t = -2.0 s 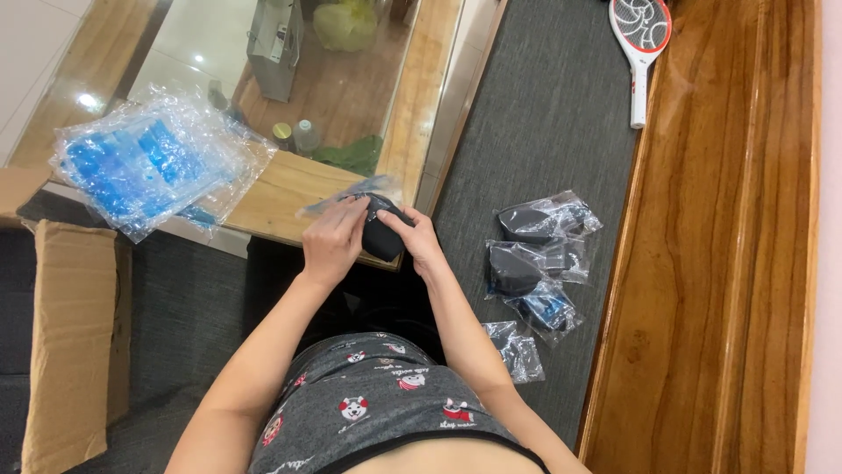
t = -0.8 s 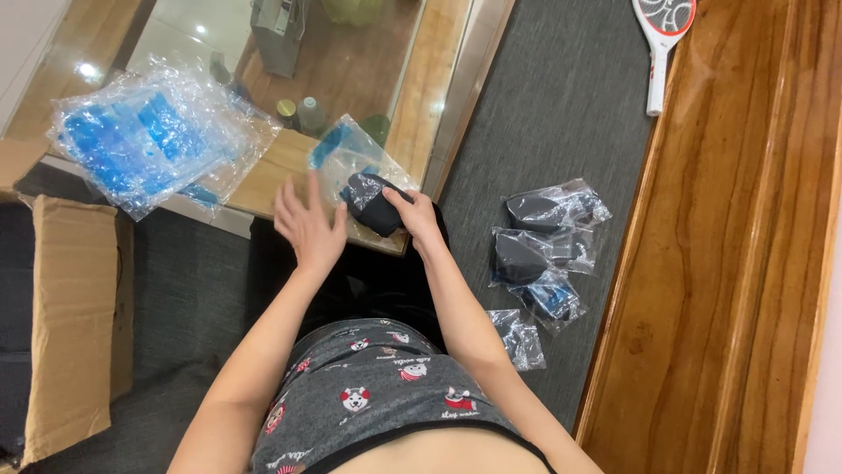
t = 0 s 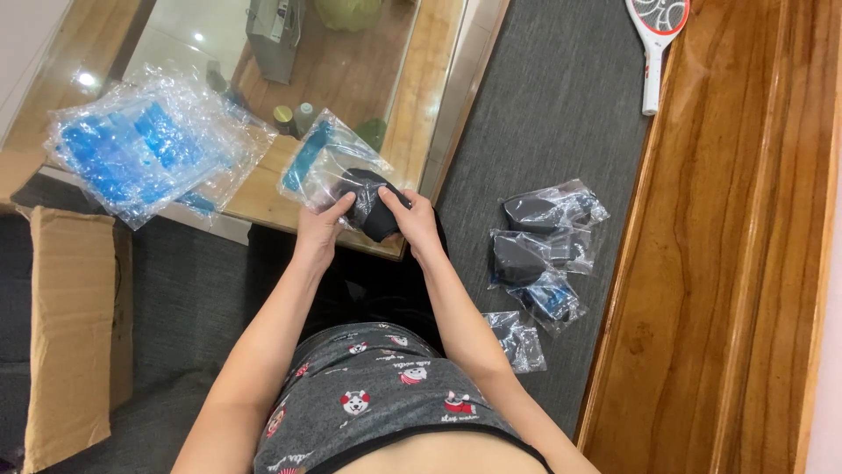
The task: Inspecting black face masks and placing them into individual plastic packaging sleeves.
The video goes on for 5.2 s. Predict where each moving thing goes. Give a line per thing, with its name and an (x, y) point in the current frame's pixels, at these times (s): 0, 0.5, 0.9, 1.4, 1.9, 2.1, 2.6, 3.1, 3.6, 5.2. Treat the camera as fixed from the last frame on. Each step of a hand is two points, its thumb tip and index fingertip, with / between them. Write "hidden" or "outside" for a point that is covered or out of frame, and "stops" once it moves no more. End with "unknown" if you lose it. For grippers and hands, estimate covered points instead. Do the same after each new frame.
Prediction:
folded black face masks: (370, 204) (365, 183) (355, 181) (329, 182) (349, 192) (349, 196) (381, 197) (402, 194) (492, 200) (471, 221)
clear plastic sleeve with blue print: (334, 171) (339, 167) (332, 171) (345, 186) (361, 193) (361, 192) (387, 195) (397, 194) (523, 198) (495, 218)
left hand: (359, 193)/(340, 183) (356, 194)/(350, 190) (360, 205)/(342, 190) (351, 197)/(352, 195) (366, 203)/(378, 212) (385, 248)/(387, 259) (363, 217)/(357, 178) (371, 202)/(358, 177) (311, 216)/(298, 198) outside
right hand: (382, 190)/(384, 203) (379, 191)/(393, 178) (383, 206)/(393, 188) (381, 211)/(378, 193) (348, 206)/(371, 187) (392, 185)/(381, 171) (383, 187)/(383, 162) (376, 209)/(386, 178) (493, 194)/(512, 196) (344, 219)/(341, 202)

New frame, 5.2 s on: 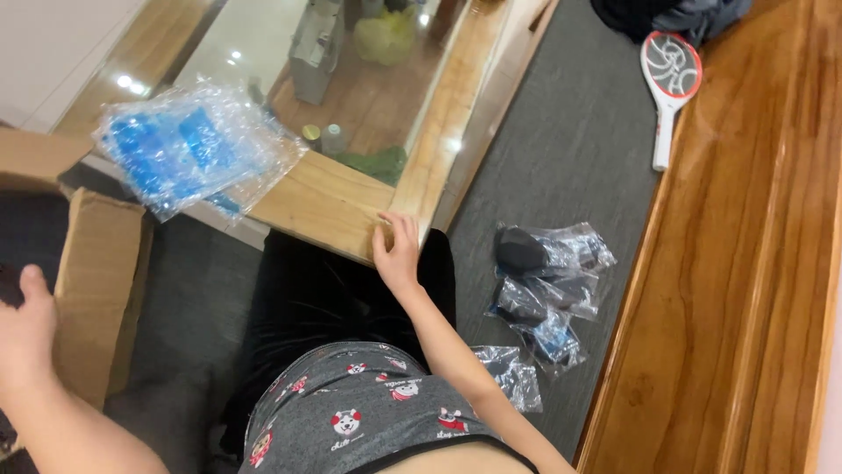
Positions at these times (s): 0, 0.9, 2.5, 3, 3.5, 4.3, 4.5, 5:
stack of black face masks: hidden hidden outside (383, 209) (391, 214) (415, 186) (386, 187) (385, 184)
left hand: (22, 271)/(16, 307) outside (4, 214)/outside (374, 227)/(384, 184) (387, 233)/(386, 194) (391, 235)/(369, 208) (388, 209)/(381, 186) (395, 194)/(371, 186)
right hand: (381, 233)/(382, 216) (384, 233)/(378, 231) (388, 217)/(384, 213) (388, 224)/(389, 189) (393, 233)/(405, 199) (408, 204)/(425, 188) (398, 207)/(418, 185) (405, 204)/(430, 180)

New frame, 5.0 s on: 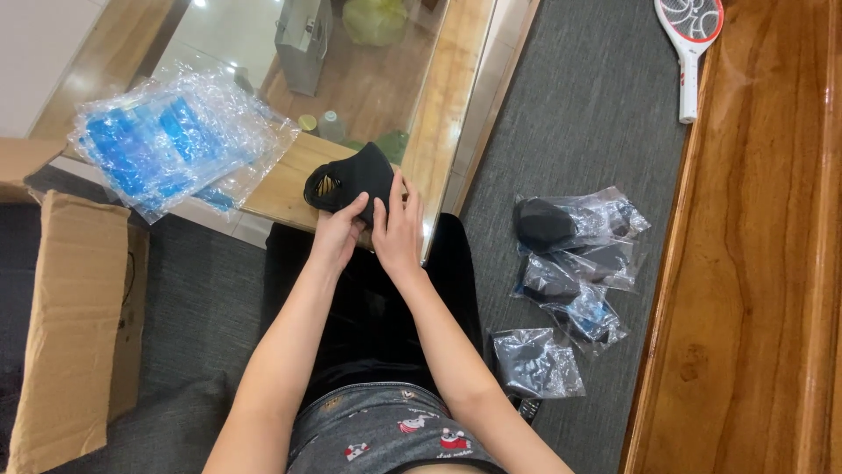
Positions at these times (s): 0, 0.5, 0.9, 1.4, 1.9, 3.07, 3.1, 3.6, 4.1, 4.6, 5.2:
stack of black face masks: (355, 182) (353, 180) (351, 180) (346, 181) (329, 175) (332, 183) stops
black face mask: hidden hidden hidden (377, 169) (383, 161) (407, 175) (406, 175) (413, 171) (413, 171) (413, 171) hidden
black face mask: hidden hidden hidden hidden hidden hidden hidden hidden (358, 172) (371, 170) (407, 175)
left hand: (368, 190)/(345, 186) (368, 187)/(346, 181) (368, 188)/(350, 182) (372, 186)/(346, 176) (349, 180)/(341, 172) (347, 190)/(322, 187) (348, 190)/(323, 185) (354, 192)/(326, 184) (351, 195)/(326, 185) (353, 186)/(328, 182) (349, 189)/(319, 185)
right hand: (378, 198)/(399, 167) (375, 198)/(394, 174) (374, 196)/(380, 187) (381, 198)/(398, 174) (399, 180)/(404, 177) (413, 198)/(422, 185) (413, 198)/(422, 186) (364, 208)/(378, 176) (358, 204)/(366, 198) (392, 188)/(397, 183) (418, 198)/(436, 179)

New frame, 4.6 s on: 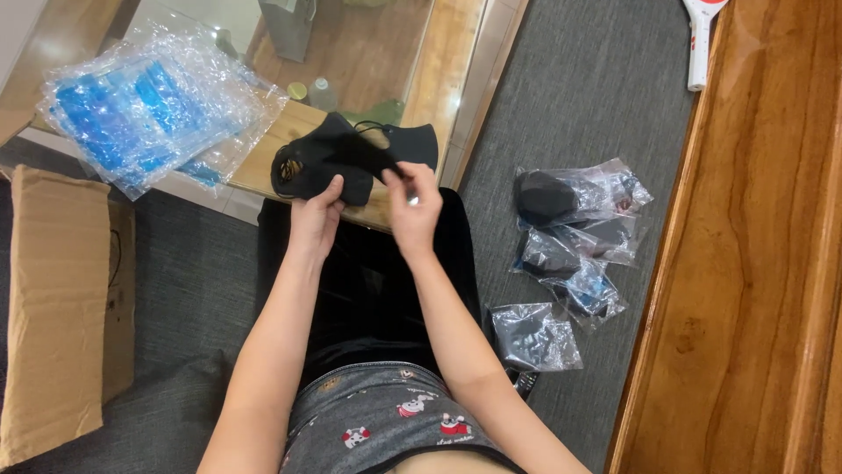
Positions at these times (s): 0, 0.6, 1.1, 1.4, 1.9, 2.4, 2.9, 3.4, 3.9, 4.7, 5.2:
black face mask: (364, 153) (403, 157) (402, 156) (402, 156) (407, 156) (407, 156) (407, 156) hidden hidden hidden hidden
black face mask: hidden hidden hidden hidden hidden hidden (349, 154) (391, 136) (404, 155) stops
right hand: (387, 171)/(393, 166) (414, 181)/(434, 161) (412, 181)/(420, 167) (414, 181)/(420, 167) (387, 184)/(386, 164) (357, 197)/(371, 159) (365, 184)/(369, 180) (408, 169)/(411, 166) (416, 178)/(437, 157) (388, 185)/(398, 157) (387, 185)/(397, 158)

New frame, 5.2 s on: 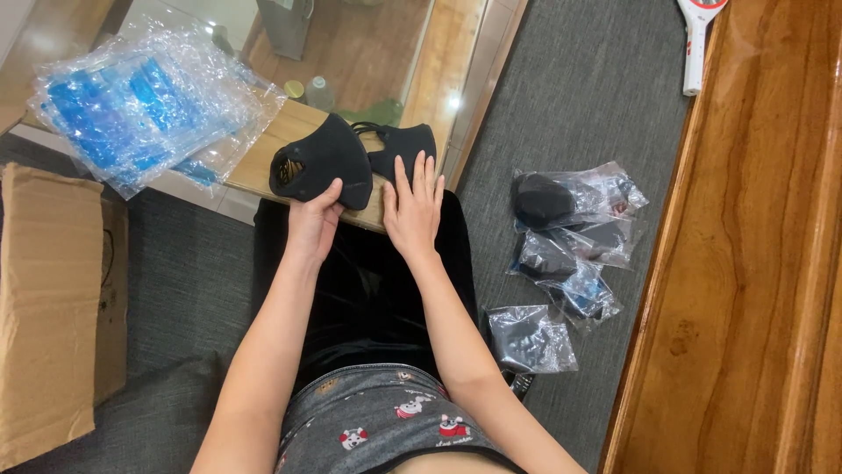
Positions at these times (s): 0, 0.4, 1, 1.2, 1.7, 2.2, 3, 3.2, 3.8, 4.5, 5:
stack of black face masks: (326, 162) (328, 161) (317, 162) (318, 164) (317, 163) (320, 163) (321, 164) (322, 163) (333, 193) (324, 191) (320, 187)
black face mask: hidden hidden (347, 148) (346, 149) (397, 138) (404, 149) stops
left hand: (340, 177)/(318, 159) (341, 177)/(321, 160) (346, 179)/(321, 167) (346, 175)/(320, 160) (332, 175)/(313, 159) (333, 177)/(318, 160) (333, 176)/(316, 159) (334, 176)/(317, 159) (355, 201)/(322, 193) (348, 185)/(302, 197) (333, 204)/(325, 198)
right hand: (387, 183)/(397, 156) (373, 180)/(384, 149) (348, 186)/(355, 171) (357, 183)/(361, 177) (419, 167)/(422, 165) (426, 175)/(428, 174) (419, 179)/(424, 167) (420, 179)/(425, 167) (369, 183)/(384, 152) (351, 197)/(363, 164) (346, 204)/(359, 171)

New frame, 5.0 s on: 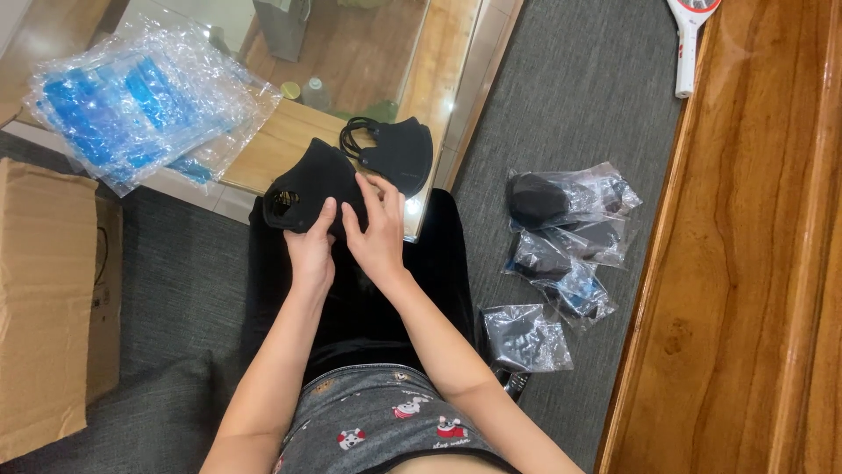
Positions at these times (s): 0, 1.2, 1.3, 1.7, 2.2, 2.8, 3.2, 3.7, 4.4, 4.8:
stack of black face masks: (317, 188) (322, 192) (323, 192) (323, 194) (323, 192) (348, 203) (334, 206) (326, 202) stops
black face mask: hidden hidden hidden hidden hidden hidden (360, 189) (341, 167) (398, 152) (398, 152)
left hand: (331, 206)/(323, 199) (338, 199)/(319, 187) (339, 200)/(320, 188) (339, 202)/(320, 190) (338, 198)/(319, 192) (369, 211)/(335, 198) (361, 202)/(325, 200) (353, 213)/(325, 197) (344, 207)/(324, 193) (343, 207)/(324, 193)
right hand: (344, 205)/(357, 173) (415, 174)/(428, 170) (414, 174)/(431, 165) (411, 177)/(422, 165) (410, 178)/(420, 165) (373, 180)/(382, 156) (358, 190)/(363, 183) (368, 190)/(367, 184) (414, 175)/(427, 161) (412, 175)/(420, 159)

